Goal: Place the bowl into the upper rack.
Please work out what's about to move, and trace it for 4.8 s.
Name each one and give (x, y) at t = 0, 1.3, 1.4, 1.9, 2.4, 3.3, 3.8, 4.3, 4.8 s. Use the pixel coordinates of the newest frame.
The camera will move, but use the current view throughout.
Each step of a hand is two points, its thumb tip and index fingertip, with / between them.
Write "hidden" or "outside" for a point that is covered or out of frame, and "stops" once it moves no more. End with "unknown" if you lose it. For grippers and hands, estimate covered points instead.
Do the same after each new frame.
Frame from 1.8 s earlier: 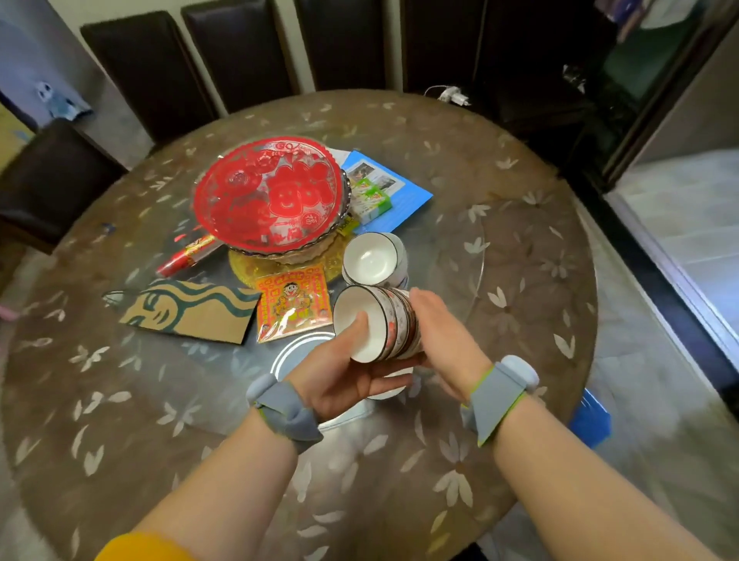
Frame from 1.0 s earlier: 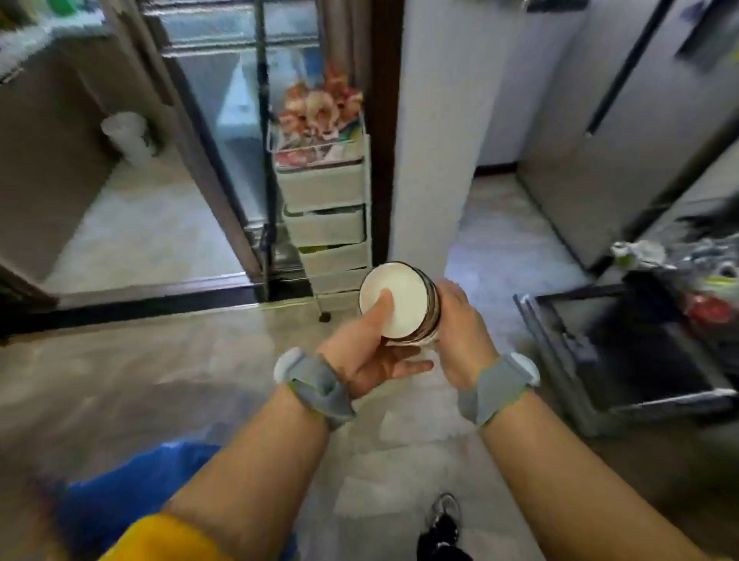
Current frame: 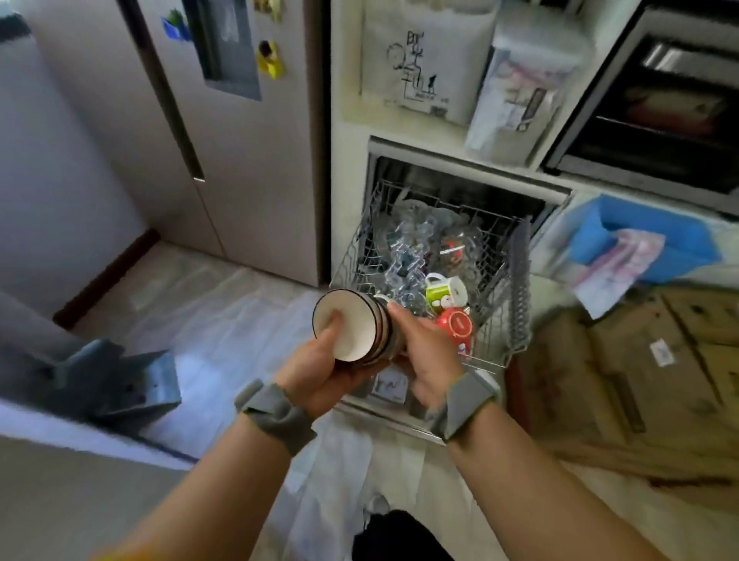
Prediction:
small floral bowl with dark rim: (348, 326) (364, 176) (360, 178) (362, 181) (363, 188) (383, 188) (384, 185) (378, 179) (371, 181)
left hand: (341, 315)/(368, 331) (369, 172)/(372, 184) (366, 171)/(368, 184) (366, 175)/(368, 187) (366, 180)/(369, 194) (388, 186)/(400, 197) (388, 181)/(399, 195) (382, 177)/(388, 187) (374, 176)/(380, 187)
right hand: (384, 305)/(377, 323) (391, 204)/(400, 199) (390, 202)/(401, 200) (390, 208)/(392, 214) (385, 214)/(387, 212) (404, 183)/(404, 186) (410, 178)/(413, 185) (392, 208)/(409, 204) (377, 236)/(381, 230)

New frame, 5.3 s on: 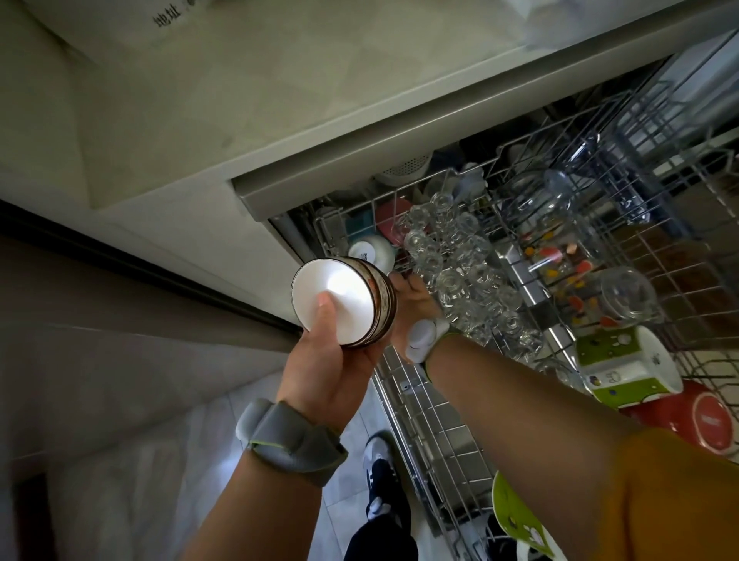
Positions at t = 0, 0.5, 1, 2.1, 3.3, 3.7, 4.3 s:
small floral bowl with dark rim: hidden (412, 314) (455, 313) (398, 364) (422, 362) (422, 362) hidden
small floral bowl with dark rim: (335, 301) (348, 303) (362, 312) (335, 315) hidden (375, 336) (401, 346)
left hand: (335, 289)/(356, 287) (354, 298)/(380, 297) (364, 308)/(380, 305) (333, 314)/(346, 311) unknown
right hand: (387, 302)/(380, 279) (414, 277)/(381, 296) (432, 298)/(439, 282) (409, 380)/(391, 342) (432, 448)/(448, 372) (436, 435)/(441, 384) (444, 394)/(437, 386)

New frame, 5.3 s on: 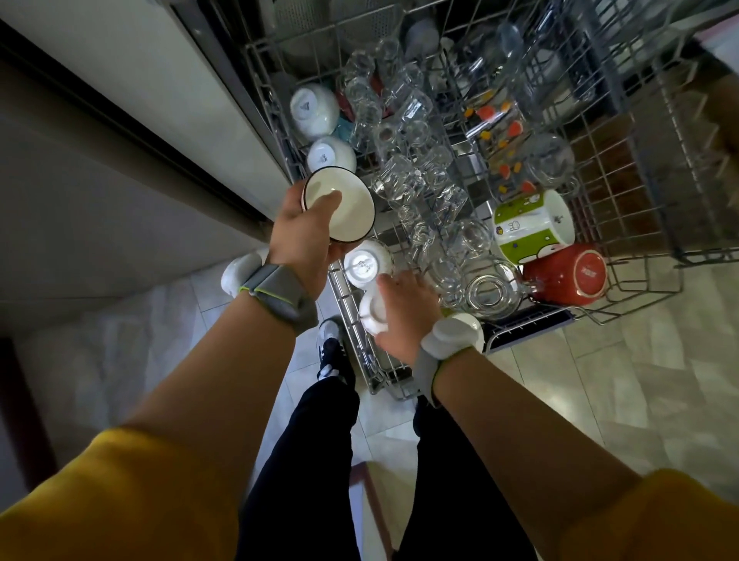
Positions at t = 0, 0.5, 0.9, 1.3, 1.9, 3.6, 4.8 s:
small floral bowl with dark rim: (375, 310) (372, 311) (370, 311) (369, 308) (366, 304) (408, 322) (408, 322)
small floral bowl with dark rim: (338, 204) (347, 205) (346, 202) (351, 196) (351, 196) (397, 349) hidden
green and white mug: (464, 331) (464, 331) (464, 331) (464, 331) (464, 331) (440, 343) (438, 341)
left hand: (335, 196)/(327, 180) (345, 199)/(341, 179) (342, 198)/(336, 177) (346, 192)/(342, 169) (347, 191)/(343, 168) (407, 326)/(410, 320) unknown
right hand: (380, 328)/(381, 283) (378, 325)/(379, 296) (379, 332)/(382, 295) (373, 330)/(384, 286) (379, 318)/(383, 280) (454, 373)/(432, 330) (446, 367)/(434, 314)

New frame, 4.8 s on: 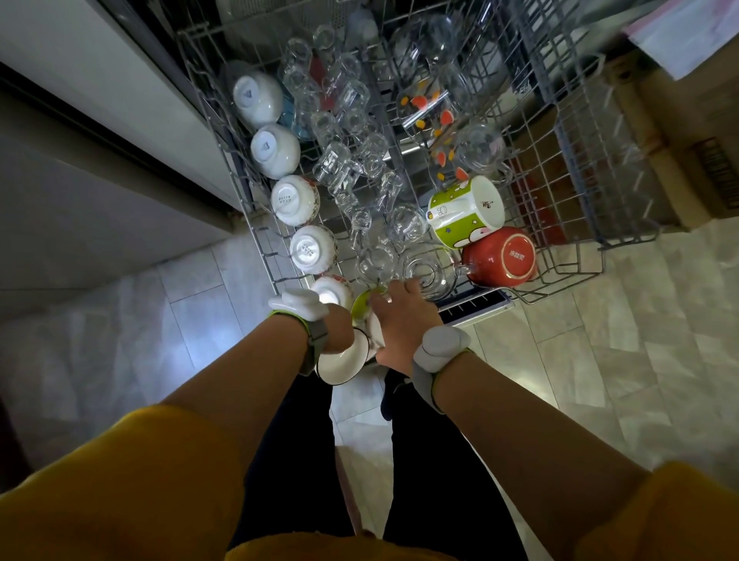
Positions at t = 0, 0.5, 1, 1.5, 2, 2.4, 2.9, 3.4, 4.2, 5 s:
small floral bowl with dark rim: hidden (322, 255) (330, 261) (357, 225) (509, 65) (494, 5) (470, 5) (470, 6) (473, 3) (494, 6)
green and white mug: (373, 320) (374, 319) (370, 321) (385, 332) (385, 332) hidden hidden hidden hidden hidden
right hand: (382, 345)/(373, 296) (387, 346)/(374, 296) (391, 340)/(365, 314) (401, 242)/(392, 249) (553, 27)/(526, 60) (511, 1)/(517, 5) outside/(473, 11) (458, 4)/(460, 3) outside (471, 0)/(466, 19)

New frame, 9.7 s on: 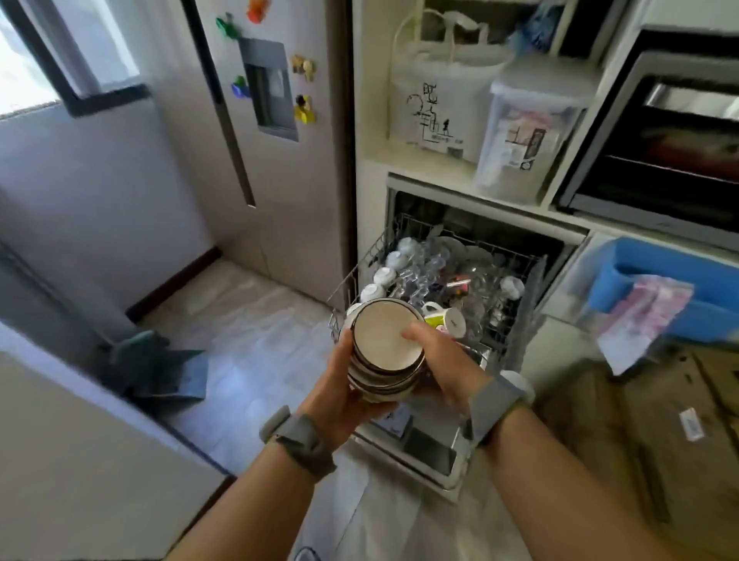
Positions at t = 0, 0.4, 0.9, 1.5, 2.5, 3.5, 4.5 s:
small floral bowl with dark rim: (388, 335) (398, 266) (431, 207) (444, 171) hidden (505, 295) (505, 269)
small floral bowl with dark rim: hidden hidden hidden (427, 207) (451, 238) (453, 231) (459, 246)
stack of larger colored bowls: (386, 372) (395, 301) (423, 247) (424, 224) (460, 256) (460, 249) (465, 261)
left hand: (354, 330)/(385, 350) (373, 254)/(409, 276) (414, 208)/(444, 228) (431, 207)/(443, 214) (453, 240)/(463, 252) (458, 231)/(469, 248) (462, 249)/(472, 260)
right hand: (399, 329)/(393, 344) (412, 261)/(420, 254) (450, 203)/(451, 197) (453, 164)/(454, 169) (517, 278)/(531, 275) (507, 282)/(510, 301) (498, 222)/(500, 226)

